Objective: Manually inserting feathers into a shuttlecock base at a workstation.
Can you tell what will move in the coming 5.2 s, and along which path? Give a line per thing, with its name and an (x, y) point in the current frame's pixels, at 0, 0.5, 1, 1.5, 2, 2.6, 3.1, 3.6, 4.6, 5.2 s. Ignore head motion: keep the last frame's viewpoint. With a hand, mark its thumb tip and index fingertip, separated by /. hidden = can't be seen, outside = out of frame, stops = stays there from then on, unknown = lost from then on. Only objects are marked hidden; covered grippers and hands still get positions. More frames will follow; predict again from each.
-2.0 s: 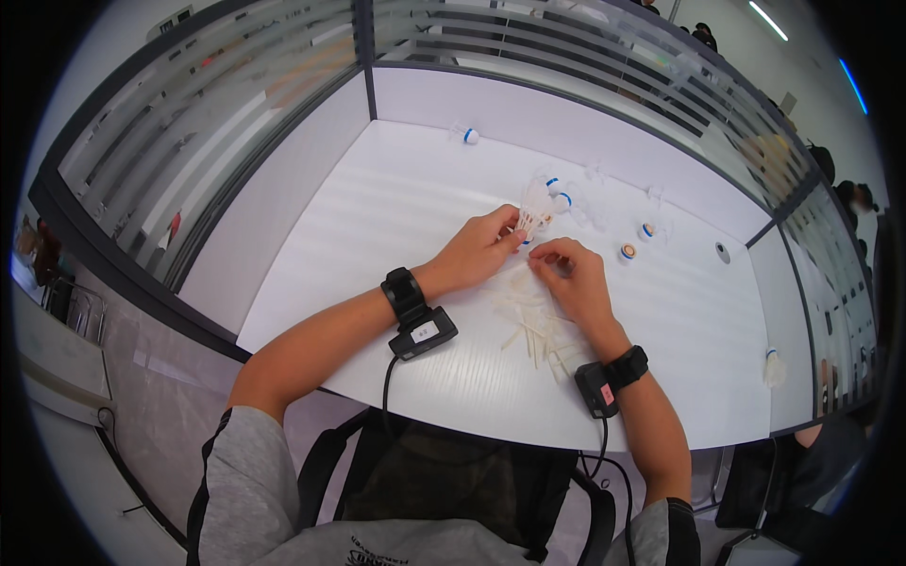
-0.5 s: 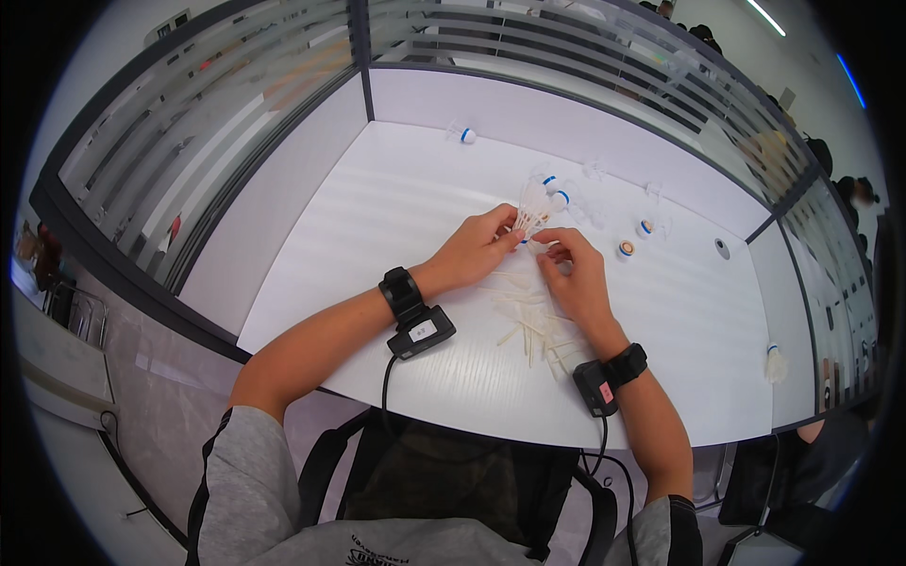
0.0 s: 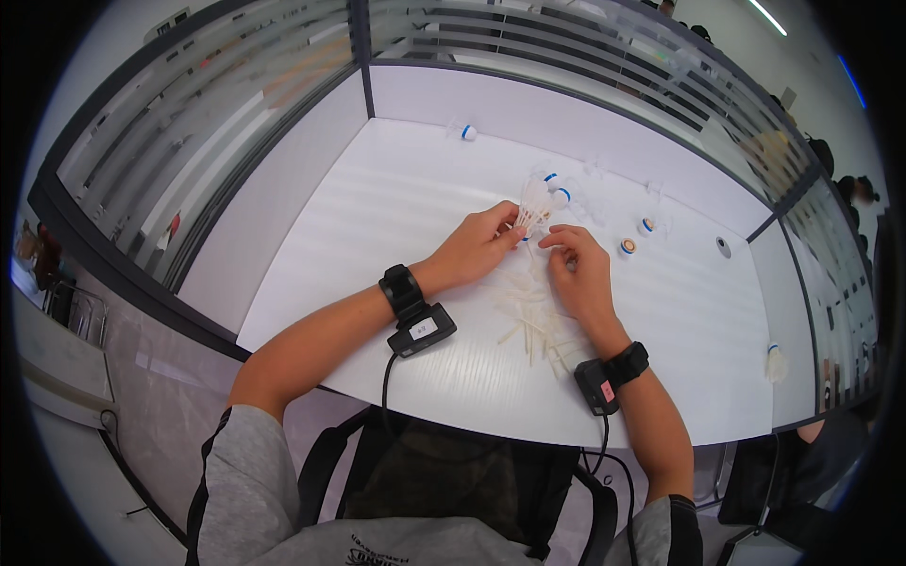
single white feather: (544, 249) (547, 240) (542, 241) (549, 236) (554, 236) (571, 219) stops
right hand: (557, 254)/(546, 242) (555, 243)/(554, 231) (545, 244)/(547, 233) (554, 237)/(557, 227) (551, 238)/(557, 223) (577, 224)/(587, 215) stops

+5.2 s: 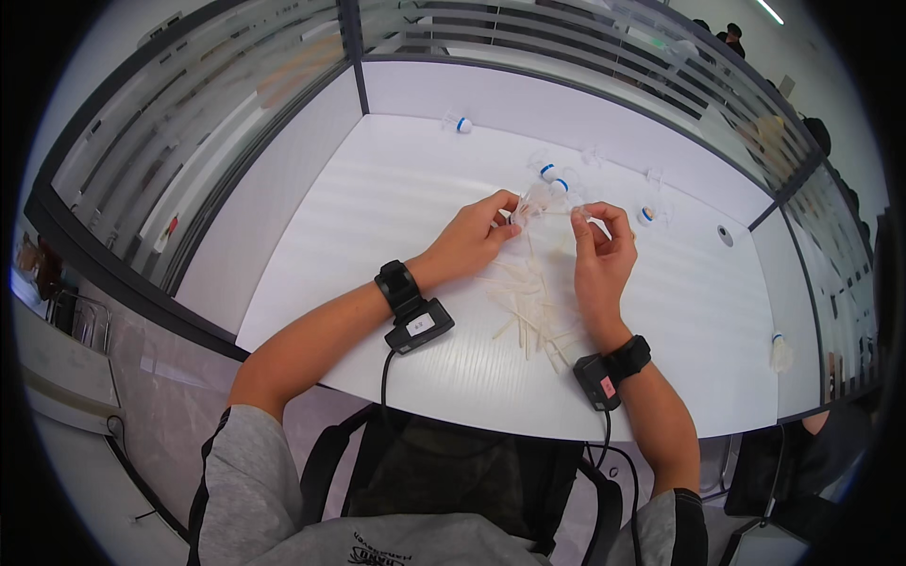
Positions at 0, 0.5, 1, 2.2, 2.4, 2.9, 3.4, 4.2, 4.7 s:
right hand: (576, 215)/(586, 211) (575, 218)/(582, 212) (572, 216)/(579, 213) (571, 213)/(572, 218) (569, 215)/(568, 220) (567, 215)/(566, 220) stops

